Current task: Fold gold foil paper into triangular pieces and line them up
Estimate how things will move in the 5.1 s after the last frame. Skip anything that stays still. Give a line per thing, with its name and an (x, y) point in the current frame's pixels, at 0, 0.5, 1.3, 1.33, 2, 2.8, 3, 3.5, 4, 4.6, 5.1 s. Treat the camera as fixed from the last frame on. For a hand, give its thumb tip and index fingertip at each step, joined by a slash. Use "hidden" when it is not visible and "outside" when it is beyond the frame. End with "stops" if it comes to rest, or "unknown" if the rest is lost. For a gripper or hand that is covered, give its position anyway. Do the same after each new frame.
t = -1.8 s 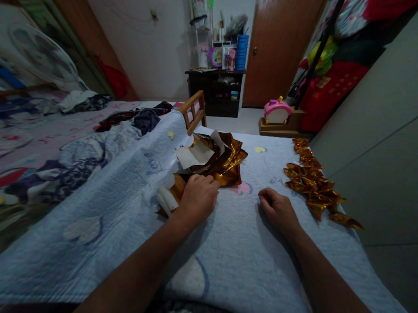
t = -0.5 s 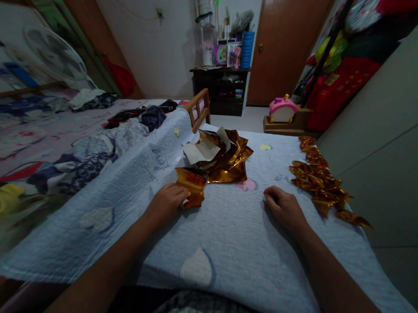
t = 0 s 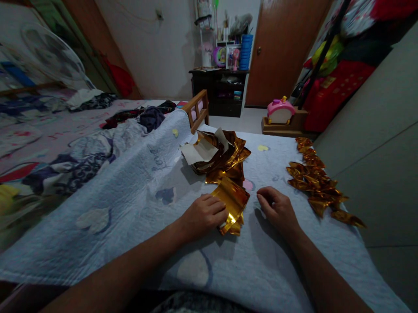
small stack of gold foil sheets: (231, 204) (239, 203) (238, 202) (238, 202) (238, 199) (235, 194) stops
left hand: (227, 216)/(225, 216) (236, 214)/(235, 215) (234, 213)/(235, 212) (234, 213)/(235, 212) (233, 210)/(234, 209) (229, 205)/(231, 205) (230, 206)/(232, 206) (230, 206)/(227, 210) (230, 206)/(226, 211) (231, 208)/(227, 211) (232, 209)/(227, 212)
right hand: (260, 196)/(257, 198) (261, 198)/(254, 190) (252, 196)/(249, 191) (252, 197)/(249, 192) (257, 193)/(256, 198) (257, 192)/(255, 196) (257, 192)/(256, 198) (259, 190)/(261, 200) (258, 194)/(258, 194) (258, 193)/(253, 191) (257, 194)/(254, 191)

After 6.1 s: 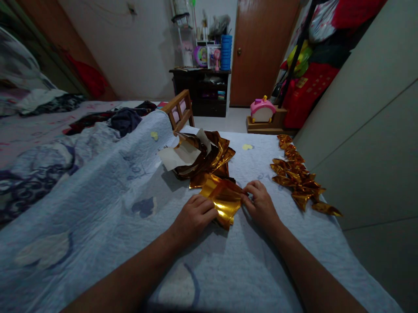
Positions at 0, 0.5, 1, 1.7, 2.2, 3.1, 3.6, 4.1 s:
small stack of gold foil sheets: (221, 199) (215, 196) (210, 190) (209, 189) (213, 190) (211, 185) (211, 186) (201, 168)
single gold foil sheet: hidden (235, 192) (251, 192) (246, 197) (244, 200) (239, 199) stops
left hand: (218, 214)/(215, 216) (216, 212)/(220, 210) (203, 202)/(209, 207) (197, 201)/(204, 202) (198, 196)/(205, 198) (198, 195)/(208, 193) (201, 196)/(209, 199) (201, 184)/(206, 184)
right hand: (242, 194)/(242, 197) (254, 185)/(254, 188) (264, 181)/(264, 181) (256, 187)/(255, 186) (253, 188)/(253, 189) stops

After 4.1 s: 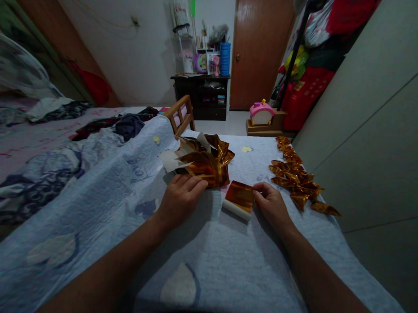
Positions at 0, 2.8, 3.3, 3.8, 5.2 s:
small stack of gold foil sheets: (201, 170) (215, 168) stops
single gold foil sheet: (238, 200) (239, 200) (239, 199) (238, 200) (245, 191)
left hand: (201, 185)/(206, 186) (191, 163)/(182, 153) (191, 157)/(182, 148) (185, 163)/(170, 147) (234, 206)/(230, 179)

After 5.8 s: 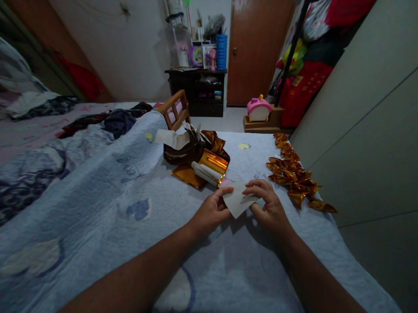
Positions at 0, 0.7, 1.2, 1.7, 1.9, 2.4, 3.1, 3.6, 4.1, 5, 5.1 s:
single gold foil sheet: (238, 198) (233, 202) (233, 208) (234, 207) (235, 211) (235, 212) (236, 212) (236, 211) (237, 208) stops
left hand: (239, 213)/(234, 191) (234, 211)/(234, 193) (230, 206)/(235, 197) (230, 204)/(232, 199) (232, 205)/(230, 205) (232, 205)/(229, 206) (231, 205)/(228, 206) (231, 205)/(230, 197) (231, 202)/(228, 202) stops
right hand: (252, 202)/(244, 194) (244, 210)/(240, 215) (240, 205)/(235, 207) (241, 199)/(241, 200) (241, 200)/(242, 201) (240, 200)/(243, 200) (238, 199)/(239, 192) (237, 200)/(237, 199) (239, 198)/(240, 201) (240, 196)/(241, 201) (241, 195)/(241, 201)

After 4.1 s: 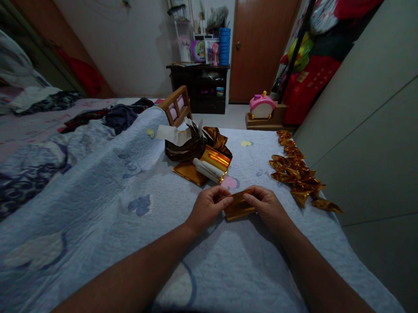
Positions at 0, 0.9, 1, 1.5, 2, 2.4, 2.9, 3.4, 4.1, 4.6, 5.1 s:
left hand: (234, 199)/(230, 199) (233, 199)/(228, 201) (233, 199)/(228, 201) (231, 198)/(227, 200) (229, 197)/(227, 201) (226, 197)/(226, 200) (227, 198)/(230, 197) (232, 210)/(232, 206) (232, 221)/(232, 206) (231, 222)/(232, 207) (231, 228)/(233, 206)
right hand: (241, 196)/(242, 199) (243, 194)/(244, 198) (243, 193)/(244, 199) (243, 193)/(242, 198) (242, 195)/(240, 197) (241, 195)/(241, 190) (242, 196)/(241, 198) (240, 198)/(239, 200) (232, 212)/(240, 198) (245, 212)/(244, 190) (258, 209)/(247, 189)

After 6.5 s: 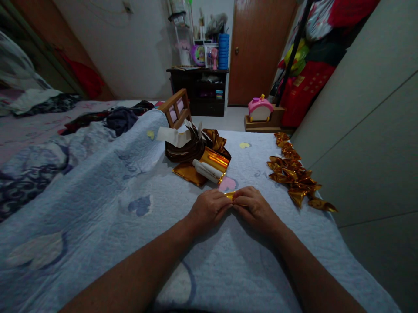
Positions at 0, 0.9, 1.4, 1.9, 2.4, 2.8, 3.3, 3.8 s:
left hand: (232, 206)/(234, 205) (229, 200)/(230, 202) (225, 196)/(229, 197) (220, 189)/(222, 191) (225, 195)/(228, 196) (222, 192)/(226, 194) stops
right hand: (233, 206)/(229, 206) (240, 200)/(236, 202) (242, 198)/(237, 201) (244, 197)/(240, 200) (244, 197)/(240, 200) (246, 193)/(242, 191) (245, 196)/(242, 199) (245, 195)/(242, 198)

